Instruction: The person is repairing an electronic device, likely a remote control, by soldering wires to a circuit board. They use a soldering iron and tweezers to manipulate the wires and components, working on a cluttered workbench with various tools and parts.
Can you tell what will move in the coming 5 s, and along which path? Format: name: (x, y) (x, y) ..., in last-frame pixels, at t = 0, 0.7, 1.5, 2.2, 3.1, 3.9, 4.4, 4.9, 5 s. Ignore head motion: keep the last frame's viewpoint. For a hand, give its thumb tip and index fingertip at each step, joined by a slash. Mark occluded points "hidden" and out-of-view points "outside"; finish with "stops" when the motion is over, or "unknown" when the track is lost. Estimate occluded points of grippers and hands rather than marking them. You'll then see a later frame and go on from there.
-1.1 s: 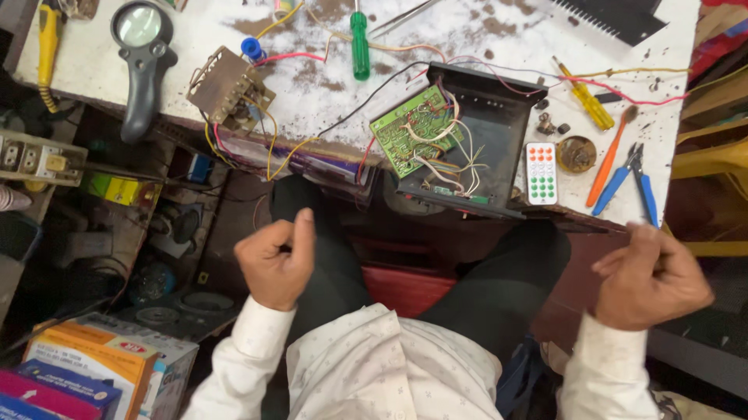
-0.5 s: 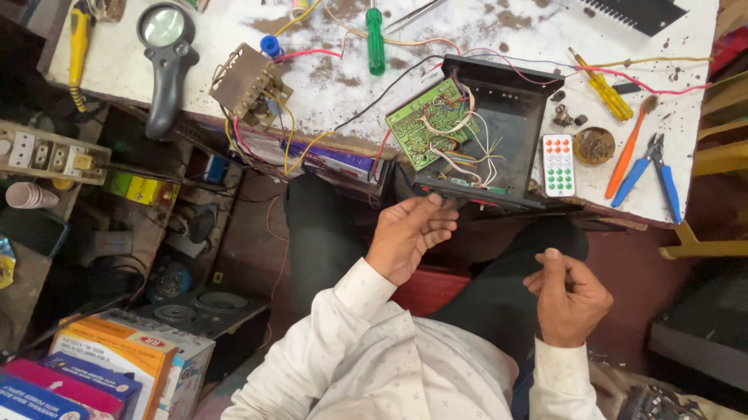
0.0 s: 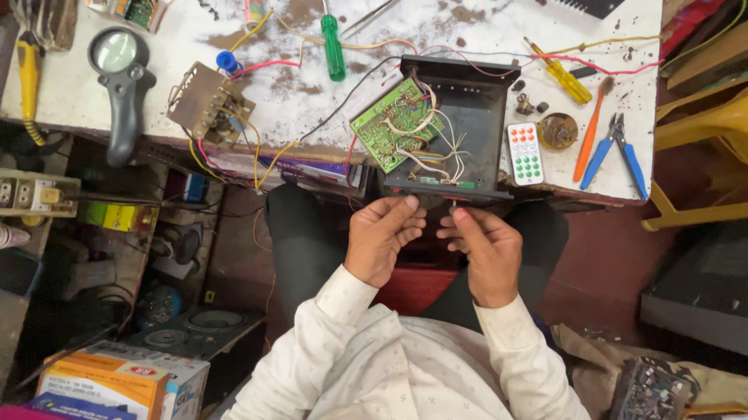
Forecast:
left hand: (409, 201)/(413, 204) (404, 204)/(411, 206) (397, 201)/(405, 208) (400, 201)/(408, 207) (402, 202)/(408, 207) (407, 202)/(411, 201) (417, 184)/(419, 186) stops
right hand: (461, 216)/(453, 213) (461, 209)/(454, 205) (459, 204)/(453, 201) (460, 206)/(456, 204) (450, 205)/(454, 209) (469, 204)/(458, 205) (465, 184)/(458, 192) (462, 183)/(455, 184) (462, 184)/(458, 183)

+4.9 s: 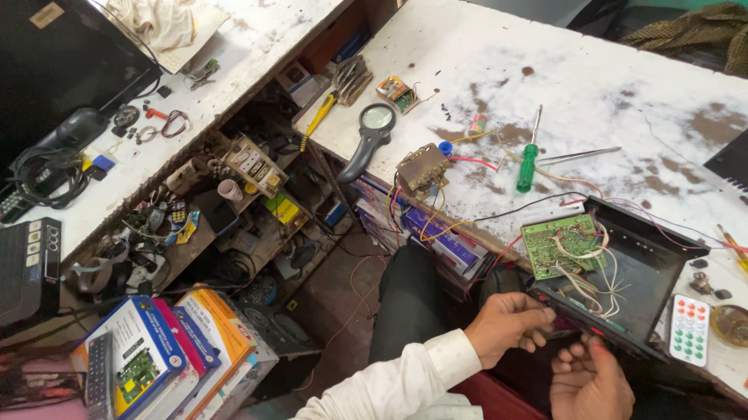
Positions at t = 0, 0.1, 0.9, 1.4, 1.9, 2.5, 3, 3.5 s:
left hand: (553, 311)/(551, 315) (553, 311)/(550, 315) (545, 321)/(543, 326) stops
right hand: (601, 333)/(593, 330) (600, 333)/(596, 331) (596, 392)/(593, 385) outside (607, 415)/outside stops

